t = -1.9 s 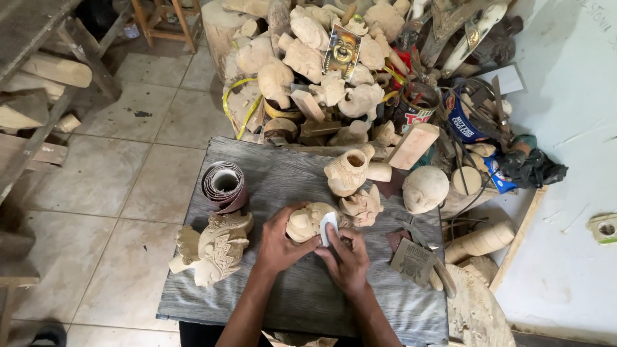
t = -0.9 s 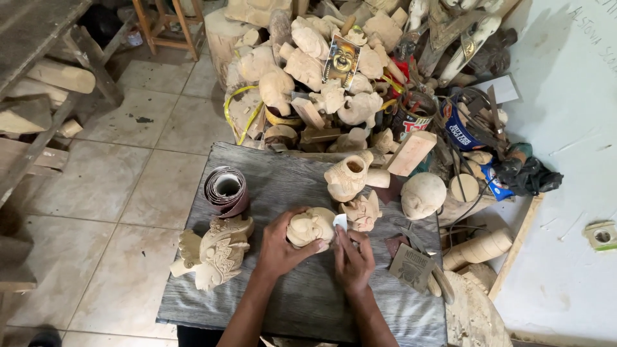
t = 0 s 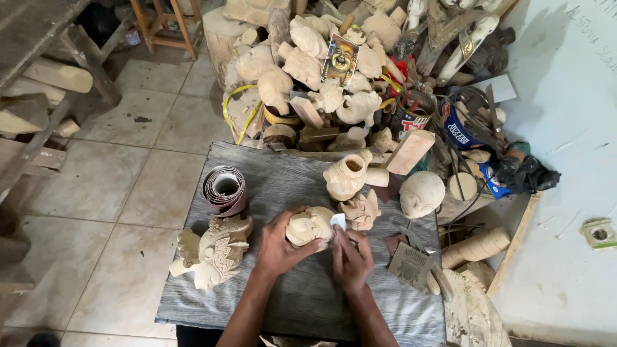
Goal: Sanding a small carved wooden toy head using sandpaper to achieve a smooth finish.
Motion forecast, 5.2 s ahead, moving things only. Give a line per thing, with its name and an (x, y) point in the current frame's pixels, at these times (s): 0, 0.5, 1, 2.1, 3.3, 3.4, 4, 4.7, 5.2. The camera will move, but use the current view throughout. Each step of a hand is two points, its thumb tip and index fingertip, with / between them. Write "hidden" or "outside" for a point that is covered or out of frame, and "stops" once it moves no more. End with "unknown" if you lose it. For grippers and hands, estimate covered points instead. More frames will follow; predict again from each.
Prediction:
right hand: (338, 236)/(339, 226) (330, 241)/(331, 235) (329, 242)/(330, 234) (341, 230)/(344, 222) (342, 229)/(339, 220) (345, 225)/(343, 215) (335, 240)/(336, 231) (340, 235)/(340, 224) (343, 235)/(344, 220)

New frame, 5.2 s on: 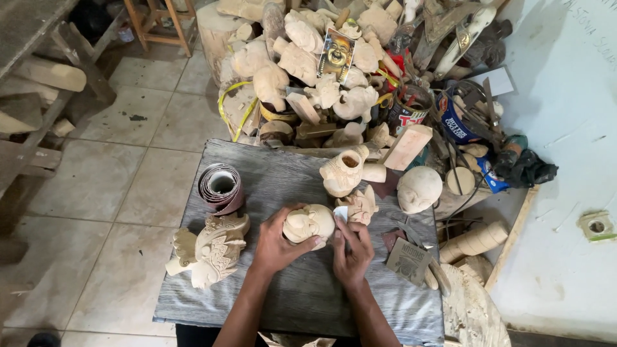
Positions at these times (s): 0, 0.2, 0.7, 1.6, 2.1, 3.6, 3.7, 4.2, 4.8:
small folded white-backed sandpaper piece: (340, 214) (338, 216) (335, 219) (340, 209) (332, 216) (328, 213) (330, 207) (333, 211) (333, 215)
left hand: (318, 238)/(302, 207) (319, 239)/(303, 207) (320, 239)/(303, 205) (317, 232)/(297, 205) (313, 221)/(291, 201) (313, 220)/(287, 193) (312, 220)/(289, 193) (307, 217)/(294, 190) (306, 216)/(292, 190)
right hand: (340, 231)/(342, 217) (343, 231)/(341, 218) (334, 233)/(335, 221) (338, 222)/(337, 211) (331, 228)/(329, 220) (328, 224)/(327, 214) (332, 220)/(330, 210) (332, 224)/(333, 216) (328, 228)/(330, 222)

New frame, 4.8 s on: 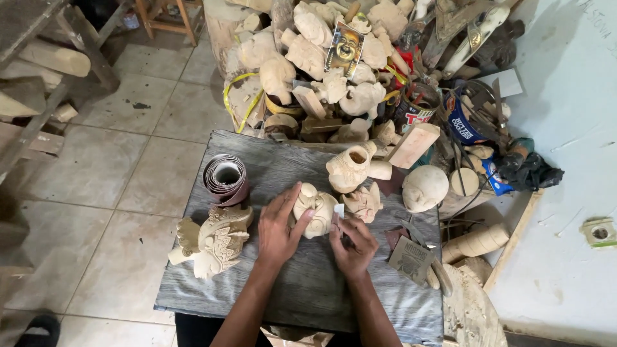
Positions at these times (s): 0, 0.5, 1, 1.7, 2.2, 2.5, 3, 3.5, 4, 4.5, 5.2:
left hand: (311, 212)/(298, 185) (311, 212)/(299, 185) (312, 212)/(299, 184) (312, 212)/(300, 184) (312, 212)/(300, 184) (312, 213)/(301, 185) (324, 221)/(300, 182) stops

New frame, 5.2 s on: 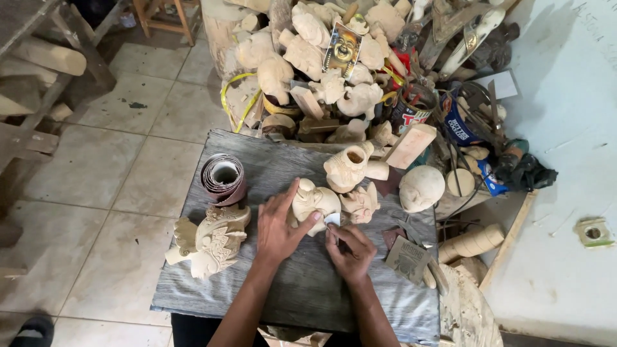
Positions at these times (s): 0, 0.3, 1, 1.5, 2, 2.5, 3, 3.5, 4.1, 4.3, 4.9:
small folded white-backed sandpaper piece: (333, 219) (338, 206) (334, 217) (341, 214) (337, 214) (338, 212) (333, 208) (332, 209) (333, 205) (334, 213) (335, 215)
right hand: (328, 229)/(329, 225) (330, 218)/(331, 212) (329, 227)/(330, 226) (336, 225)/(336, 220) (332, 226)/(335, 219) (332, 224)/(334, 219) (329, 219)/(330, 213) (332, 221)/(331, 214) (330, 215)/(330, 209) (331, 226)/(332, 219) (330, 226)/(331, 220)

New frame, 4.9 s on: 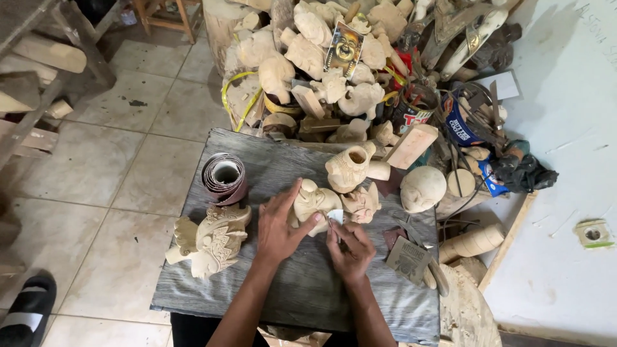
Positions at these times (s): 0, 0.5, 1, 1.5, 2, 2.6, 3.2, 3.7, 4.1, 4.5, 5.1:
small folded white-backed sandpaper piece: (335, 216) (335, 217) (336, 214) (337, 212) (337, 206) (343, 205) (338, 207) (345, 204) (343, 204) (335, 210) (331, 210)
right hand: (331, 227)/(332, 220) (329, 227)/(331, 222) (329, 223)/(332, 218) (331, 223)/(332, 216) (333, 217)/(335, 211) (337, 220)/(339, 211) (335, 221)/(335, 211) (342, 219)/(344, 208) (343, 216)/(342, 207) (336, 223)/(336, 213) (332, 224)/(331, 214)

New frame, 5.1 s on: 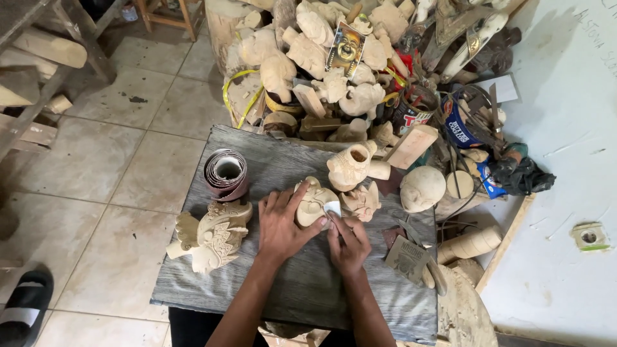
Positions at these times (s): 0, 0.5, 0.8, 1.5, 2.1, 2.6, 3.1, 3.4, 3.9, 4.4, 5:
small folded white-backed sandpaper piece: (332, 208) (341, 204) (335, 210) (348, 200) (345, 204) (347, 201) (344, 203) (336, 207) (342, 202) (349, 200) (329, 215)
left hand: (325, 220)/(307, 181) (324, 221)/(307, 183) (325, 221)/(307, 182) (335, 241)/(308, 181) (318, 229)/(314, 196) stops
right hand: (332, 222)/(332, 212) (340, 217)/(340, 207) (335, 224)/(334, 215) (347, 211)/(346, 200) (343, 217)/(342, 206) (346, 213)/(344, 204) (342, 216)/(342, 205) (336, 222)/(334, 213) (337, 214)/(340, 206) (346, 213)/(346, 204) (327, 228)/(328, 218)

